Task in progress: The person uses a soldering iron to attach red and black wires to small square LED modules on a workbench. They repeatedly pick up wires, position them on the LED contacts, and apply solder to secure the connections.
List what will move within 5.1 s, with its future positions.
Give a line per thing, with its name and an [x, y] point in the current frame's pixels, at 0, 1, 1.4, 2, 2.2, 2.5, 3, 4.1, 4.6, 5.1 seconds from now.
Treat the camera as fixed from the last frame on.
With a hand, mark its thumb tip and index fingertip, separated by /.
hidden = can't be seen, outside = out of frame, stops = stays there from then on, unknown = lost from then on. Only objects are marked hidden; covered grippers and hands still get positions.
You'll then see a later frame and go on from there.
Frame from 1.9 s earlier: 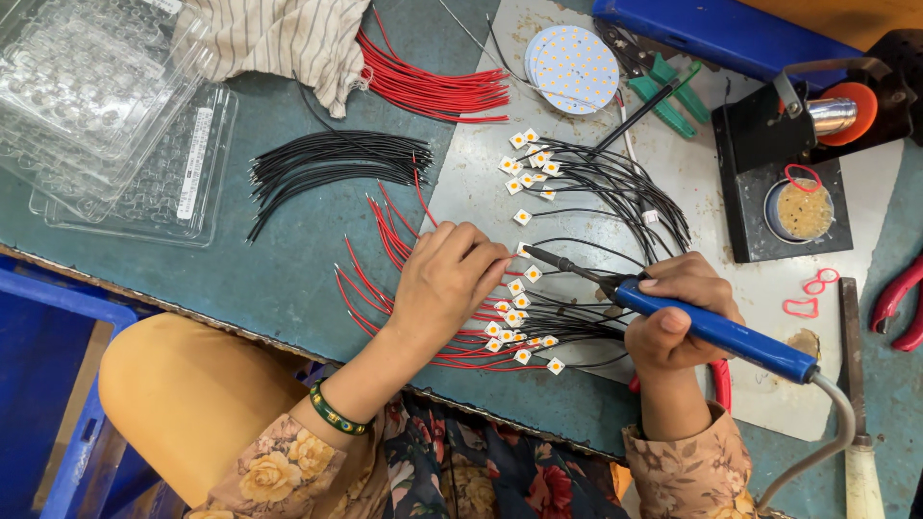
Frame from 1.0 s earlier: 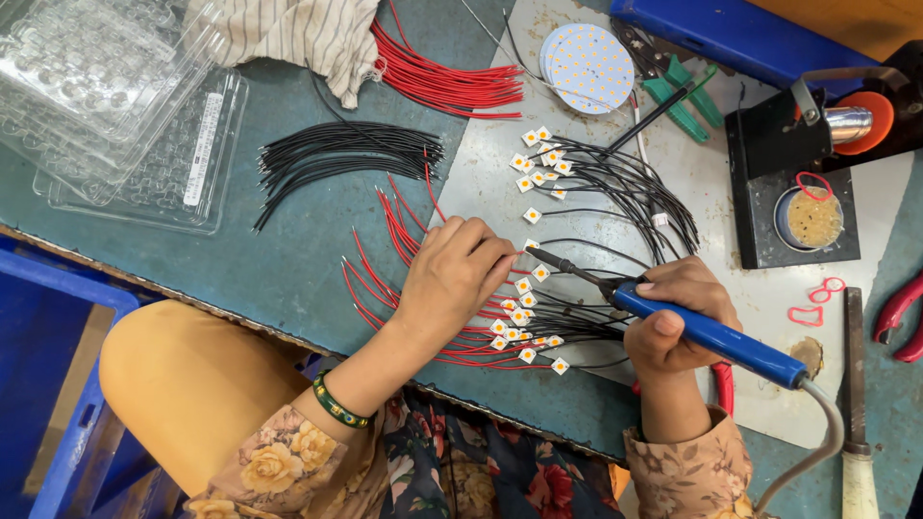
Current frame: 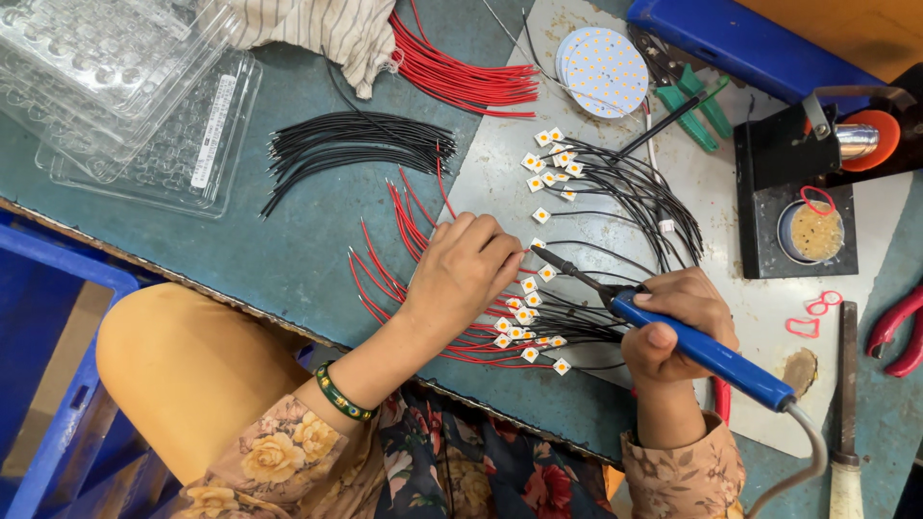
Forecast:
blue soldering iron: [658, 323] [690, 318] [750, 295] [778, 303] [777, 318] [782, 328] [789, 332] [765, 307] [706, 299] [694, 301]
single red wire: [454, 216] [455, 223] [469, 230] [498, 280] stops
single red wire: hidden hidden hidden hidden hidden hidden [489, 142] [460, 205] [449, 203] [447, 199]
left hand: [519, 258]/[512, 253] [522, 261]/[512, 253] [536, 281]/[533, 272] [469, 210]/[468, 196] [434, 163]/[432, 148] [505, 156]/[505, 139] [516, 157]/[510, 149] [528, 244]/[523, 234] [524, 242]/[518, 233] [518, 241]/[514, 232]
right hand: [657, 329]/[657, 299] [709, 323]/[701, 294] [783, 318]/[763, 277] [802, 340]/[787, 290] [800, 355]/[787, 301] [801, 368]/[790, 307] [809, 371]/[795, 307] [804, 332]/[767, 286] [739, 314]/[719, 275] [720, 310]/[704, 277]

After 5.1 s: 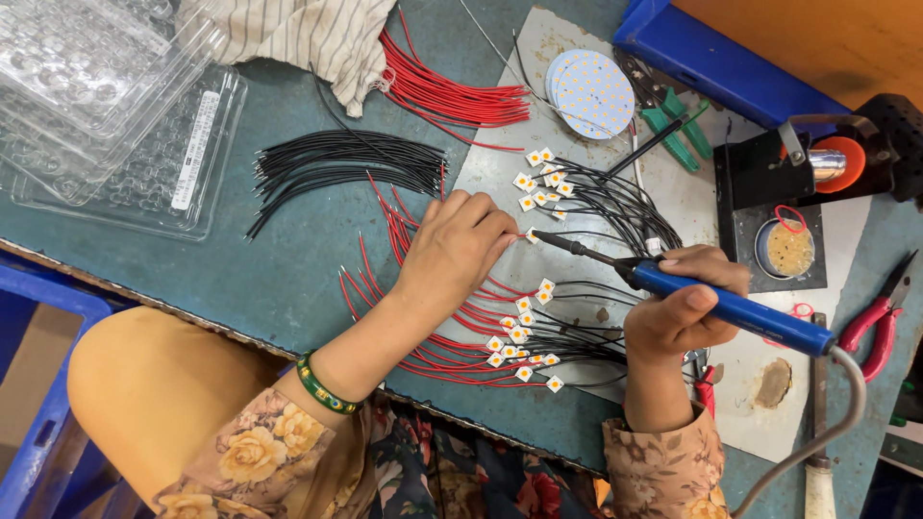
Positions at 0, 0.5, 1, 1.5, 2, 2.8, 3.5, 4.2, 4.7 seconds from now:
blue soldering iron: [681, 290] [670, 286] [665, 288] [651, 297] [669, 304] [753, 263] [775, 242] [776, 245] [800, 242]
left hand: [514, 243]/[510, 233] [514, 242]/[511, 233] [514, 243]/[510, 234] [511, 243]/[508, 234] [510, 243]/[506, 232] [515, 247]/[512, 237] [481, 364]/[508, 288] [468, 363]/[472, 338] [459, 351]/[459, 333]
right hand: [705, 295]/[687, 270] [685, 289]/[675, 267] [681, 287]/[670, 267] [655, 297]/[651, 274] [680, 310]/[674, 278] [799, 292]/[773, 244] [827, 267]/[777, 226] [826, 268]/[773, 231] [854, 271]/[801, 229]

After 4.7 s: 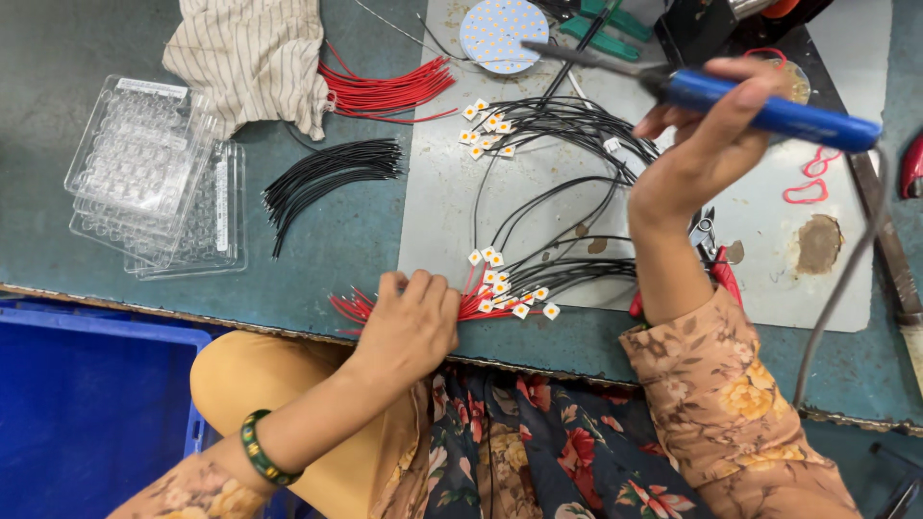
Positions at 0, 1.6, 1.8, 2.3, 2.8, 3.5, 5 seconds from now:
blue soldering iron: [704, 92] [825, 92] [825, 78] [800, 59] [782, 64] [767, 68] [756, 63]
bunch of LED modules with red and black wires: [498, 291] hidden outside outside outside stops
bunch of LED modules with black wires: [545, 123] [545, 123] [545, 123] [545, 123] [554, 106] [560, 197] [528, 176]
right hand: [758, 94]/[713, 79] [879, 111]/[823, 88] [879, 102]/[819, 82] [873, 73]/[800, 52] [856, 73]/[793, 43] [843, 77]/[777, 52] [819, 73]/[756, 45]

